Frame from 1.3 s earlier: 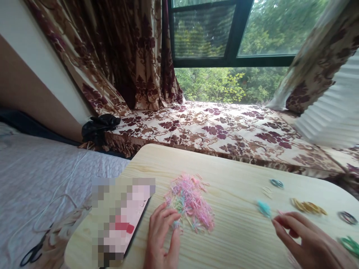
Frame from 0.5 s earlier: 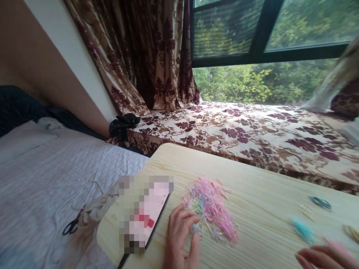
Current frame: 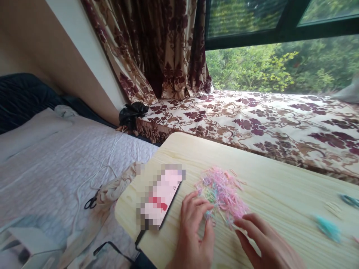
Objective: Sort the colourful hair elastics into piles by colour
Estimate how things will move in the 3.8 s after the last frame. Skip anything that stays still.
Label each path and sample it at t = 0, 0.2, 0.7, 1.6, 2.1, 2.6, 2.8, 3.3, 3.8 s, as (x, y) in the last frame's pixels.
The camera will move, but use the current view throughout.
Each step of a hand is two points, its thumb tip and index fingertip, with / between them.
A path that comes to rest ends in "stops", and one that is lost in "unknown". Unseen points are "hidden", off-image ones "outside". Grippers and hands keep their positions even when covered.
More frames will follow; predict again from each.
small turquoise elastic: (230, 222) (232, 222) (237, 222) (344, 241) (342, 232) hidden hidden hidden hidden
right hand: (238, 228)/(230, 221) (233, 224)/(224, 219) (241, 225)/(234, 222) (348, 248)/(339, 242) (348, 232)/(337, 232) (313, 245)/(305, 243) (276, 241)/(269, 239) (260, 233)/(255, 226) (263, 228)/(254, 222)

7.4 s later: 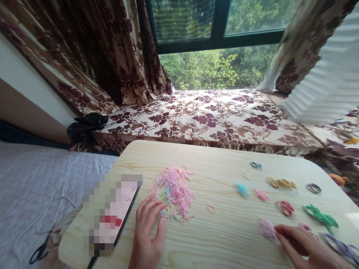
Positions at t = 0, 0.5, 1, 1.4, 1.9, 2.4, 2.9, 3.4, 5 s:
small pink elastic: (211, 208) (211, 208) (211, 208) (210, 207) (239, 203) (265, 197) hidden hidden hidden
left hand: (160, 216)/(166, 206) (159, 216)/(166, 206) (158, 216)/(163, 203) (157, 215)/(162, 203) (158, 215)/(162, 203) (158, 215)/(163, 204) (158, 215)/(163, 204) (156, 215)/(161, 204) (153, 202)/(148, 184)

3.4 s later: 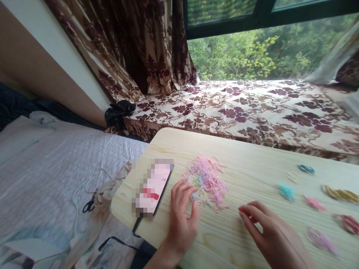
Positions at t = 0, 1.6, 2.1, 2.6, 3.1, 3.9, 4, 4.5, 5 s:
heap of mixed pastel elastics: (206, 181) (202, 183) (208, 192) stops
left hand: (192, 200)/(198, 191) (188, 187)/(182, 171) (188, 178)/(183, 166) (186, 186)/(184, 173) (184, 191)/(184, 179) stops
right hand: (240, 213)/(238, 216) (197, 181)/(192, 170) unknown

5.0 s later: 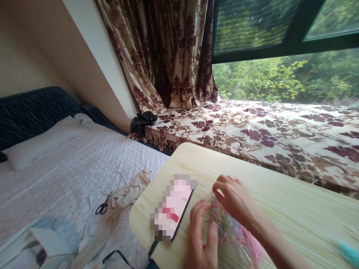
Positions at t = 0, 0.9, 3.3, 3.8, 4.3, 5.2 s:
blue-grey hair tie: (214, 194) (242, 205) hidden hidden hidden hidden
left hand: (210, 220)/(209, 205) (212, 222)/(214, 209) (212, 225)/(216, 211) stops
right hand: (216, 189)/(214, 195) (241, 199)/(237, 201) (325, 259)/(319, 251) unknown

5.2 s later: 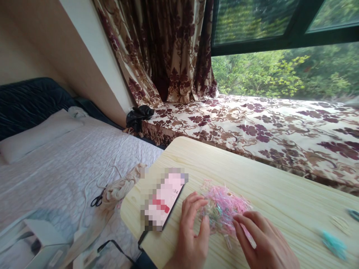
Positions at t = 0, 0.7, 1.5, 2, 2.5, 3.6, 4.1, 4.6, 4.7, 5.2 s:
green hair tie: (219, 210) (219, 210) (231, 221) (243, 227) (243, 223) outside outside outside outside outside
right hand: (234, 224)/(233, 219) (228, 215)/(219, 211) (233, 224)/(229, 223) (255, 232)/(251, 227) (248, 228)/(246, 234) outside outside outside outside outside

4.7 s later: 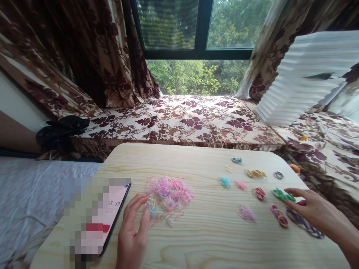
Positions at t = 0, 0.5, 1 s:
right hand: (281, 193)/(281, 193) (287, 192)/(286, 189) (222, 207)/(223, 203)

